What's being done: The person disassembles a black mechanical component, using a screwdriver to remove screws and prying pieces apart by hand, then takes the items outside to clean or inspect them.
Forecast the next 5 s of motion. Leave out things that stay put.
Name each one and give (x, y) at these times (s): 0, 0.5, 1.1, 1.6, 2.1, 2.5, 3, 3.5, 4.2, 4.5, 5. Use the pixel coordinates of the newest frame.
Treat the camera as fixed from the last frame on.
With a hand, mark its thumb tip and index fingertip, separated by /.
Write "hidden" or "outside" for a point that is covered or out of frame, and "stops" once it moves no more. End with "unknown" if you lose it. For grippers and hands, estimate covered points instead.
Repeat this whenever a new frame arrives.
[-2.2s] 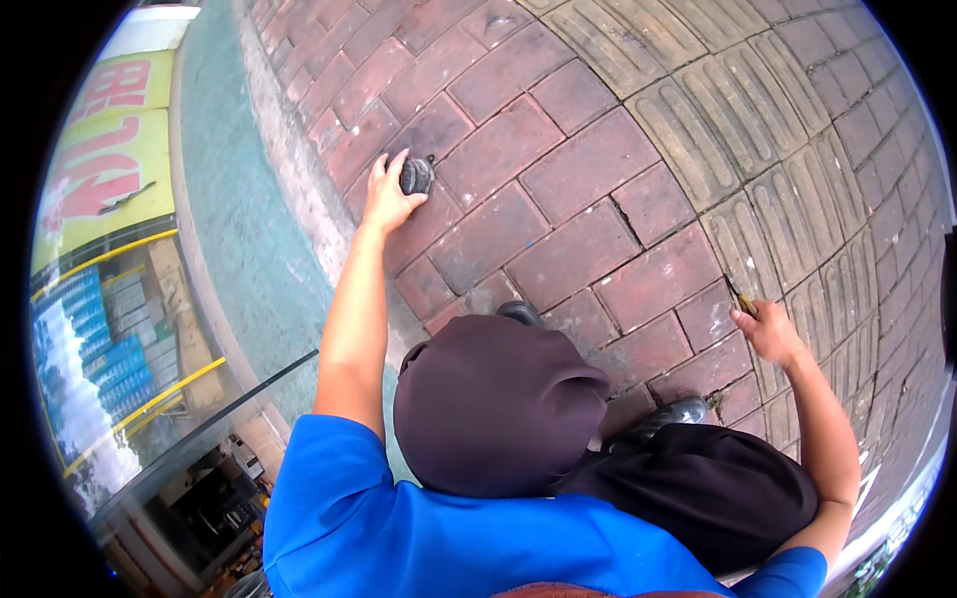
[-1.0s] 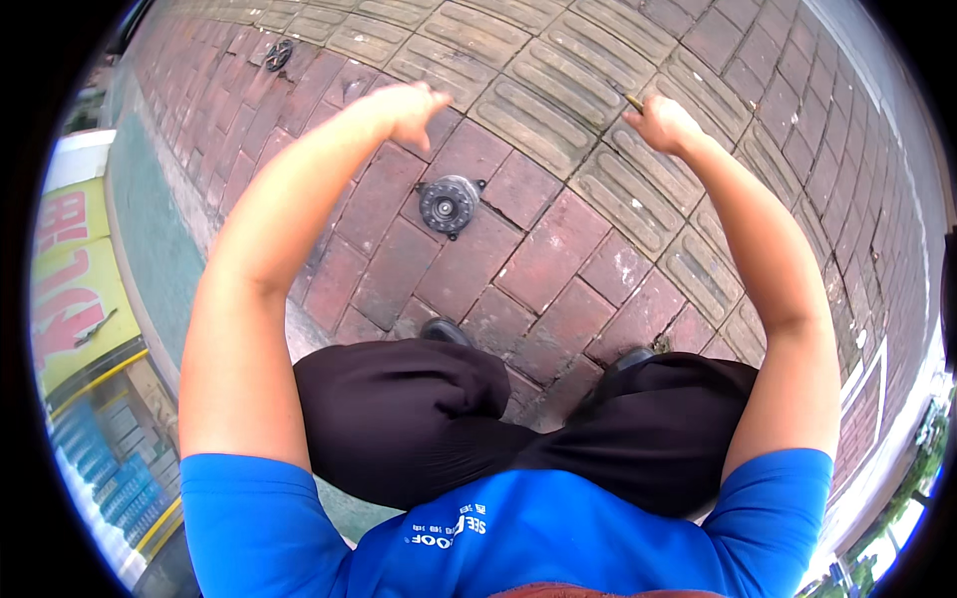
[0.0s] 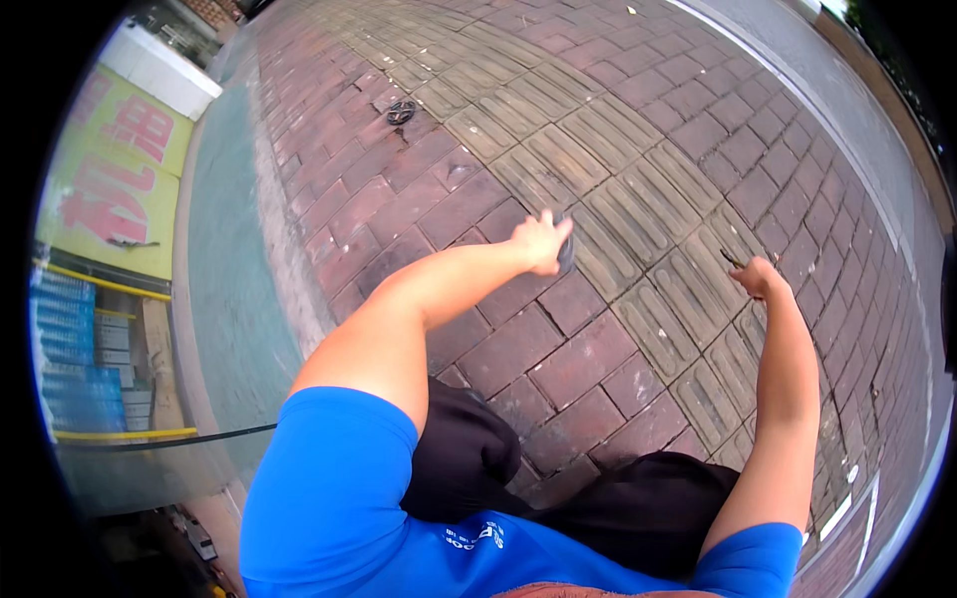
dark round motor housing: (559, 247) (559, 253) (552, 267) (551, 272) (524, 274) stops
black round brush holder plate: (399, 112) (399, 112) (399, 112) (399, 112) (399, 112) (399, 112) (399, 112) (407, 109) (481, 158) (498, 197) (515, 235)
yellow-handled pliers: (736, 263) (732, 261) (729, 273) (727, 270) (710, 263) (634, 230) (567, 203) (569, 215) (560, 207) (575, 204) (679, 335)
left hand: (551, 267)/(566, 226) (547, 281)/(571, 269) (552, 291)/(562, 253) (543, 288)/(560, 257) (525, 280)/(524, 251) (492, 240)/(485, 219) (433, 181)/(416, 173) (412, 132)/(403, 129) (477, 223)/(465, 198) (506, 217)/(483, 194) (512, 242)/(492, 222)
right hand: (731, 273)/(751, 282) (727, 271)/(748, 281) (723, 284)/(743, 291) (721, 281)/(742, 289) (705, 271)/(725, 276) (626, 238)/(647, 236) (562, 208)/(581, 199) (565, 220)/(581, 203) (558, 213)/(576, 199) (568, 208)/(585, 199) (680, 345)/(692, 335)

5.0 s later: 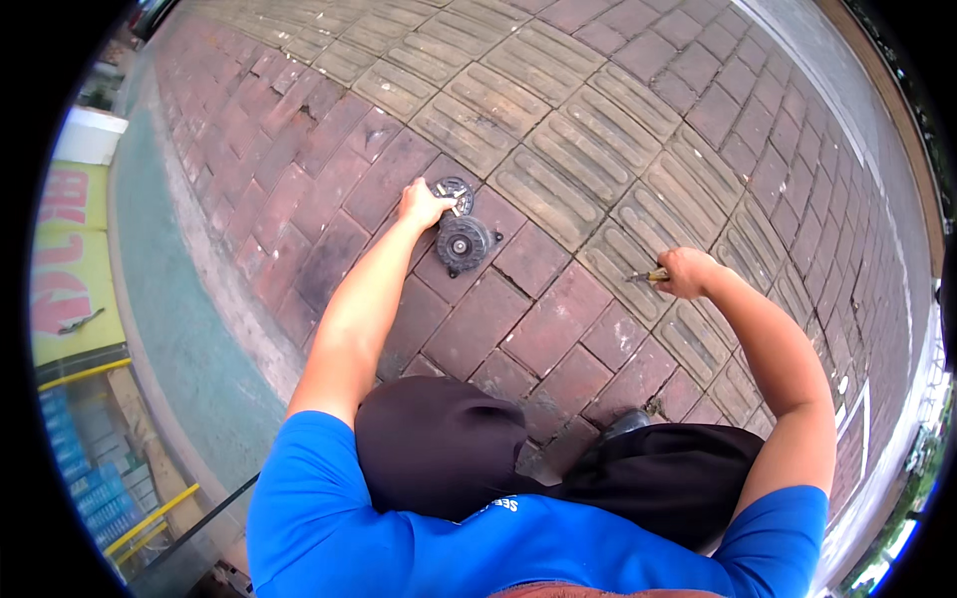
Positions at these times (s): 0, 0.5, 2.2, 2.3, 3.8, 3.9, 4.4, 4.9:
black round brush holder plate: (452, 197) (477, 111) (629, 163) (630, 162) (622, 156) (621, 156) (594, 154) (597, 151)
yellow-handled pliers: (655, 275) (637, 233) (605, 134) (605, 134) (574, 136) (572, 137) (559, 149) (558, 140)
left hand: (450, 202)/(423, 184) (442, 106)/(439, 92) (546, 127)/(551, 113) (547, 127)/(551, 113) (544, 133)/(545, 110) (544, 136)/(546, 112) (519, 144)/(525, 106) (527, 138)/(531, 105)
right hand: (659, 287)/(669, 273) (639, 249)/(649, 241) (622, 146)/(625, 125) (622, 145)/(624, 125) (601, 145)/(601, 139) (598, 147)/(597, 146) (559, 165)/(568, 181) (566, 159)/(581, 148)

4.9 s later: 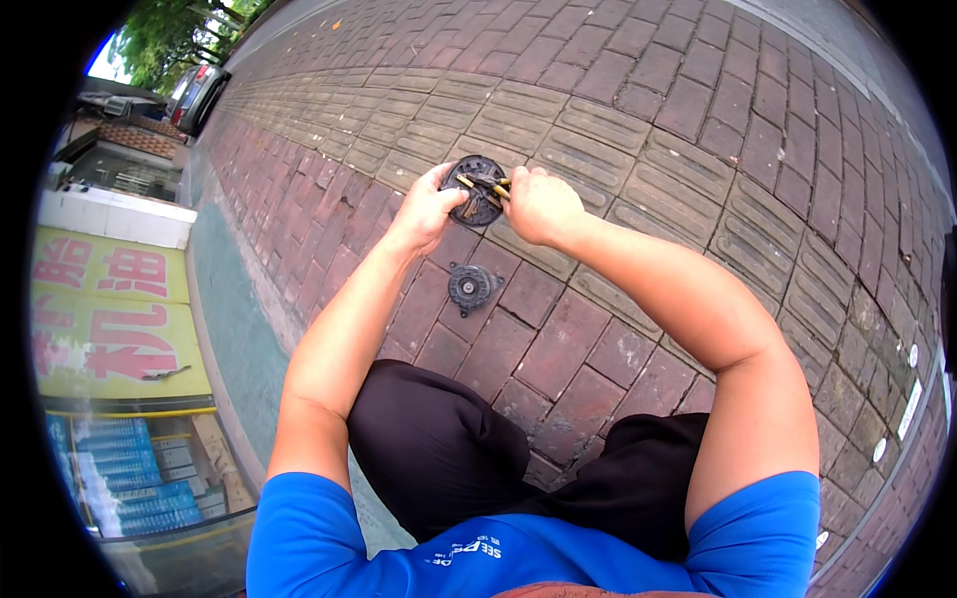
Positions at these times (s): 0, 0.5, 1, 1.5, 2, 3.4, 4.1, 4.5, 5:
yellow-handled pliers: (499, 187) (502, 185) (500, 163) (560, 174) (518, 175) (518, 188) (511, 189) (505, 195) (517, 196)
left hand: (467, 193)/(471, 166) (474, 190)/(473, 162) (445, 195)/(451, 169) (438, 180)/(453, 154) (442, 181)/(453, 159) (448, 179)/(460, 162) stops
right hand: (508, 201)/(524, 187) (521, 196)/(528, 189) (492, 181)/(503, 198) (561, 193)/(564, 192) (539, 179)/(534, 160) (536, 193)/(534, 178) (529, 190)/(529, 177) (516, 203)/(527, 188) (525, 206)/(532, 185)

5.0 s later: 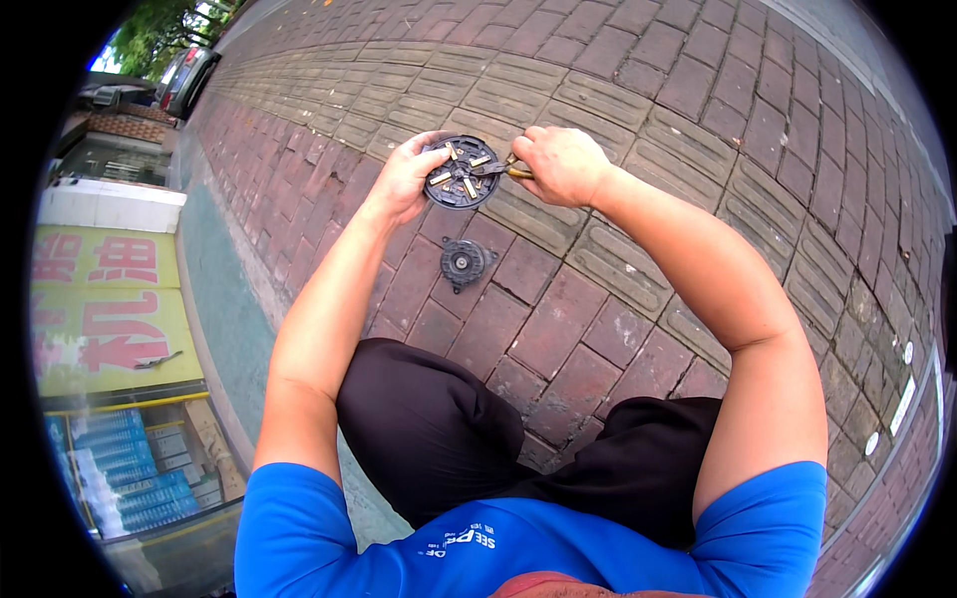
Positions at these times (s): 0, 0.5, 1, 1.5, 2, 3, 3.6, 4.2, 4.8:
black round brush holder plate: (461, 170) (461, 168) (467, 171) (460, 175) (450, 170) (456, 168) (454, 149) (458, 163) (455, 163)
yellow-handled pliers: (513, 169) (509, 169) (520, 177) (506, 179) (494, 186) (500, 174) stops
left hand: (449, 149)/(455, 135) (453, 149)/(454, 131) (460, 154)/(461, 134) (455, 154)/(455, 138) (444, 149)/(444, 133) (451, 148)/(447, 133) (448, 138)/(443, 117) (454, 148)/(447, 128) (451, 145)/(445, 127)
right hand: (521, 179)/(529, 158) (511, 180)/(527, 161) (513, 193)/(529, 177) (513, 190)/(523, 166) (488, 195)/(506, 190) (515, 171)/(522, 170) (499, 186)/(512, 189) (516, 185)/(526, 170) (496, 186)/(517, 191)

